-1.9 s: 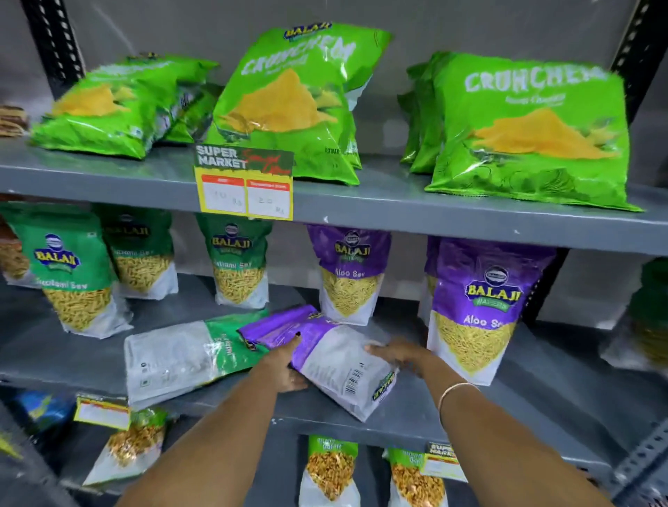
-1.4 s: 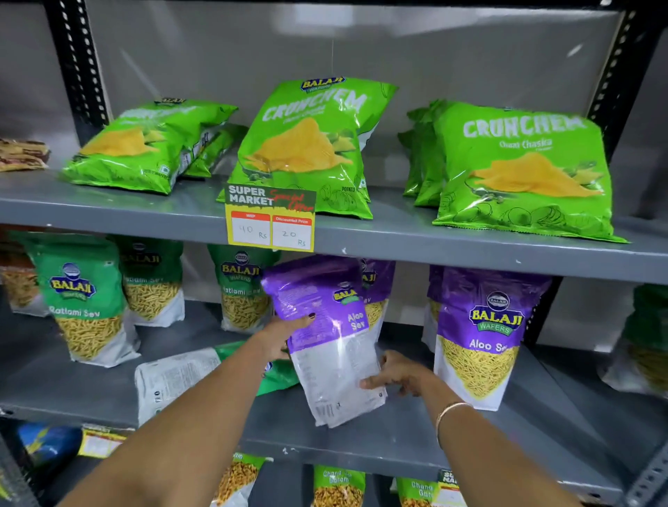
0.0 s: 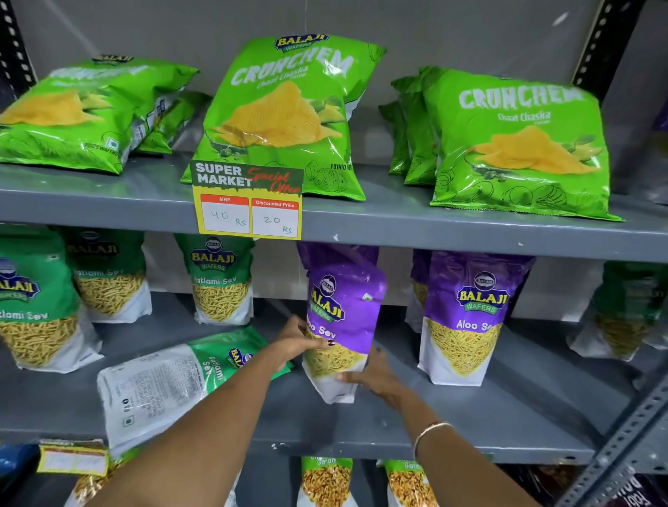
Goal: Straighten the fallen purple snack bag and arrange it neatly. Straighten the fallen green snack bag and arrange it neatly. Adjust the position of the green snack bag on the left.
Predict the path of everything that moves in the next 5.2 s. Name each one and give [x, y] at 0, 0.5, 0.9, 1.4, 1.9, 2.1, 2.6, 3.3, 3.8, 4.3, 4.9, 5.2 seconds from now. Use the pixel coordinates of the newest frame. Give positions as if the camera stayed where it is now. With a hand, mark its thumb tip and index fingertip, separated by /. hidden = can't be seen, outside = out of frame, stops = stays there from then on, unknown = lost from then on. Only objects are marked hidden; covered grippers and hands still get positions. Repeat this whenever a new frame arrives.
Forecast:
green Ratlami Sev snack bag: [183, 384] [183, 384] [183, 384] [172, 386] [161, 338] [171, 311] [178, 306] [188, 314] [202, 309] [197, 304] stops
green Ratlami Sev snack bag: [33, 300] [33, 300] [33, 300] [33, 300] [33, 300] [33, 300] [33, 300] [33, 300] [33, 300] [33, 300] [35, 294] [18, 311]
left hand: [326, 351]/[310, 331] [329, 358]/[307, 340] [255, 346]/[242, 332] [150, 357]/[149, 366] [136, 376]/[143, 356] [155, 362]/[156, 337] [175, 366]/[170, 333] [166, 348]/[169, 330] [181, 348]/[181, 332] [120, 353]/[106, 354] [18, 346]/[23, 325] outside/[8, 341]
right hand: [328, 380]/[345, 353] [363, 369]/[361, 337] [359, 384]/[368, 379] [218, 372]/[217, 388] [184, 315]/[199, 312] [195, 297]/[206, 290] [194, 356]/[217, 345] [171, 372]/[212, 345] [204, 359]/[233, 335] [192, 375]/[208, 368] [24, 346]/[77, 323] [8, 359]/[60, 341]

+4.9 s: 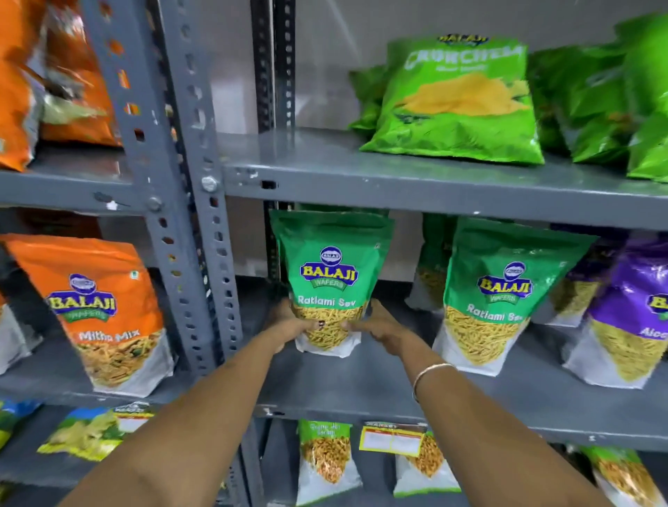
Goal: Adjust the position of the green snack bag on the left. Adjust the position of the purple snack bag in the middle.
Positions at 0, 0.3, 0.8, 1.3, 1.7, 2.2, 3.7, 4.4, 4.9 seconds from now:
purple Aloo Sev snack bag: [629, 314] [629, 314] [629, 314] [629, 314] [629, 314] [629, 314] [629, 314] outside outside
green Ratlami Sev snack bag: [499, 296] [499, 296] [499, 296] [499, 296] [499, 296] [502, 303] [515, 337] stops
green Ratlami Sev snack bag: [330, 282] [334, 299] [336, 322] [333, 329] stops
left hand: [321, 332]/[303, 311] [323, 352]/[305, 327] [326, 377]/[302, 350] [322, 409]/[294, 402] [448, 370]/[420, 359] [479, 353]/[451, 334] [646, 391]/[588, 382] outside/[641, 367] outside/[638, 375]
right hand: [341, 333]/[355, 310] [342, 346]/[358, 328] [349, 374]/[362, 353] [377, 375]/[412, 344] [495, 364]/[519, 339] [508, 367]/[509, 342] [654, 366]/outside outside outside

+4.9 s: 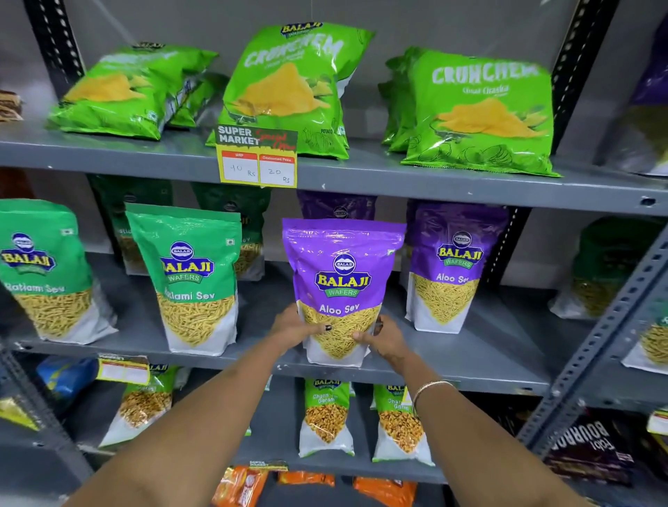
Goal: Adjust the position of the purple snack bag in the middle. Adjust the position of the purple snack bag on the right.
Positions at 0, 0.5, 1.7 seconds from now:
purple Aloo Sev snack bag: [451, 268] [451, 268] [468, 297]
left hand: [329, 330]/[315, 315] [366, 348]/[344, 360] [468, 330]/[432, 320]
right hand: [356, 337]/[367, 324] [408, 322]/[433, 316] [479, 341]/[475, 324]

